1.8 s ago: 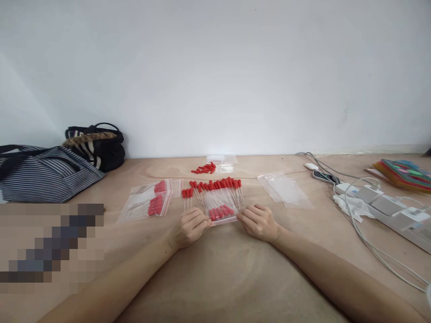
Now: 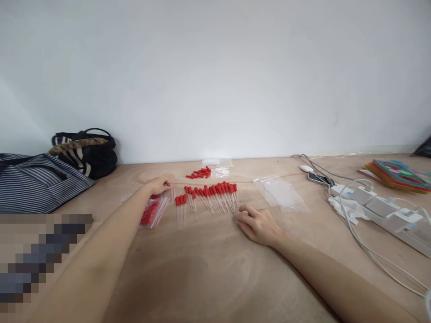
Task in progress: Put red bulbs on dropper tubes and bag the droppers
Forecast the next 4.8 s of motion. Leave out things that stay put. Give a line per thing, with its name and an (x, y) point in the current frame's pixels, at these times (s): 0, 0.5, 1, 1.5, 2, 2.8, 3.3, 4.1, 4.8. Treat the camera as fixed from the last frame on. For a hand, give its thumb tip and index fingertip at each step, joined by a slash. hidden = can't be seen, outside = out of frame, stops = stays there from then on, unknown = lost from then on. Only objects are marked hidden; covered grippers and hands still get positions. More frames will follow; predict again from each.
clear zip bag with red seal line: (166, 193) (185, 186) (207, 252) (203, 249) (201, 249) (203, 246) stops
dropper with red bulb: hidden hidden hidden hidden hidden hidden hidden (244, 214) (214, 248)
left hand: (172, 186)/(170, 187) (180, 169)/(180, 168) (215, 247)/(218, 225) (222, 267)/(222, 224) (221, 269)/(221, 224) (220, 270)/(218, 225) (219, 262)/(218, 225) stops
right hand: (240, 222)/(236, 220) (240, 222)/(237, 220) (238, 229)/(234, 227) (234, 243)/(228, 244) (236, 286)/(215, 250) (239, 291)/(218, 265) (240, 186)/(240, 184) (252, 190)/(252, 192) (226, 243)/(225, 234)

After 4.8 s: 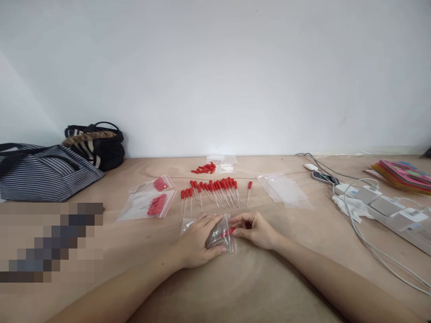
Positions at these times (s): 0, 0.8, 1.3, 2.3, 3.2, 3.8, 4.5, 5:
dropper with red bulb: (249, 192) (249, 193) (253, 200) (253, 214) (221, 238) (217, 237) stops
dropper with red bulb: hidden hidden hidden (238, 192) (238, 192) (238, 192) (241, 195) (250, 214)
left hand: (226, 250)/(225, 217) (221, 261)/(222, 219) (214, 255)/(215, 222) (217, 252)/(217, 222) stops
right hand: (231, 234)/(230, 226) (257, 191)/(250, 191) (257, 197)/(255, 199) (259, 207)/(251, 208) (233, 235)/(227, 217) (240, 198)/(241, 196) (241, 183)/(243, 187) (258, 199)/(259, 202)

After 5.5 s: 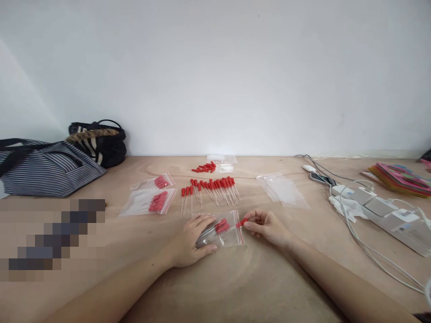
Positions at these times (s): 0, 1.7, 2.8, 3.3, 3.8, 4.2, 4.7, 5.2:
dropper with red bulb: (233, 228) (216, 235) hidden hidden hidden hidden hidden hidden
dropper with red bulb: (236, 188) hidden (226, 234) (217, 234) stops
pair of droppers with red bulbs: hidden hidden (232, 188) (232, 188) (232, 188) (233, 188) (257, 199) (255, 208)

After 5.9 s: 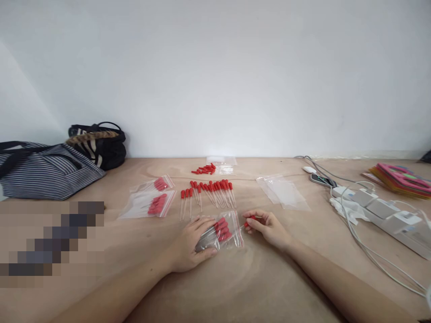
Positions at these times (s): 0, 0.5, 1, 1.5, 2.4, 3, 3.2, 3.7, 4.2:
clear zip bag with red seal line: (215, 231) (215, 233) (215, 234) (214, 234) (213, 234) (219, 243) (242, 233) (258, 200) (252, 200)
pair of droppers with red bulbs: (241, 227) (228, 242) (217, 245) (217, 245) (217, 245) (217, 256) (241, 245) hidden hidden
left hand: (215, 251)/(218, 223) (215, 252)/(220, 224) (215, 251)/(219, 223) (214, 250)/(216, 221) (213, 252)/(217, 223) (216, 260)/(223, 230) (213, 257)/(222, 230) (230, 238)/(236, 226) (247, 216)/(245, 215)
right hand: (248, 219)/(246, 218) (241, 243)/(239, 235) (231, 245)/(241, 234) (234, 245)/(240, 238) (234, 234)/(238, 229) (231, 235)/(237, 232) (256, 224)/(259, 223) (266, 198)/(273, 203) (270, 219)/(267, 213)

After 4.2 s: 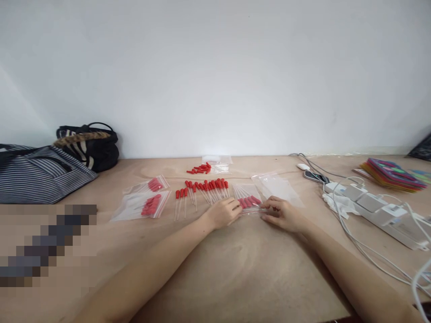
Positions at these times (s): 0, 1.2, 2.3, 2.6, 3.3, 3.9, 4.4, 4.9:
clear zip bag with red seal line: (247, 198) (244, 198) (246, 199) (245, 198) (250, 198) (249, 203) (186, 177) (147, 195)
left hand: (242, 214)/(240, 214) (234, 207)/(230, 212) (242, 208)/(240, 210) (243, 208)/(241, 210) (235, 205)/(237, 207) (241, 207)/(250, 205) (184, 189)/(188, 179) (162, 198)/(157, 183)
right hand: (264, 217)/(261, 211) (260, 208)/(260, 213) (250, 209)/(252, 213) (247, 209)/(249, 212) (264, 205)/(264, 210) (262, 210)/(270, 214) (266, 206)/(267, 210) (263, 210)/(262, 213)

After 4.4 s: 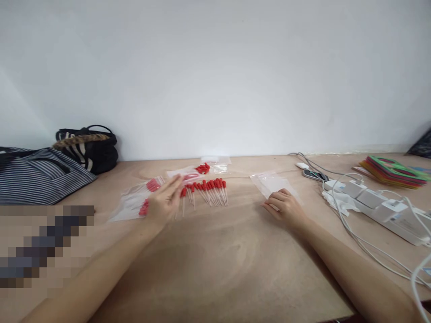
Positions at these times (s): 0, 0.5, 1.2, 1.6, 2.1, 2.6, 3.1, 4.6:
clear zip bag with red seal line: (183, 176) (145, 195) (142, 194) stops
empty clear zip bag: hidden hidden (272, 188) (271, 186) (270, 183) (267, 185) (218, 214) (198, 235)
left hand: (181, 188)/(186, 178) (160, 198)/(155, 183) (143, 210)/(154, 208) (150, 217)/(157, 210) (205, 228)/(211, 231) (206, 227)/(211, 231) (215, 221)/(212, 208) (227, 261)/(221, 211)
right hand: (264, 204)/(266, 208) (261, 208)/(261, 211) (261, 209)/(262, 213) (266, 198)/(269, 197) (273, 195)/(271, 198) (275, 191)/(275, 194) (212, 248)/(208, 255) (220, 193)/(226, 193)

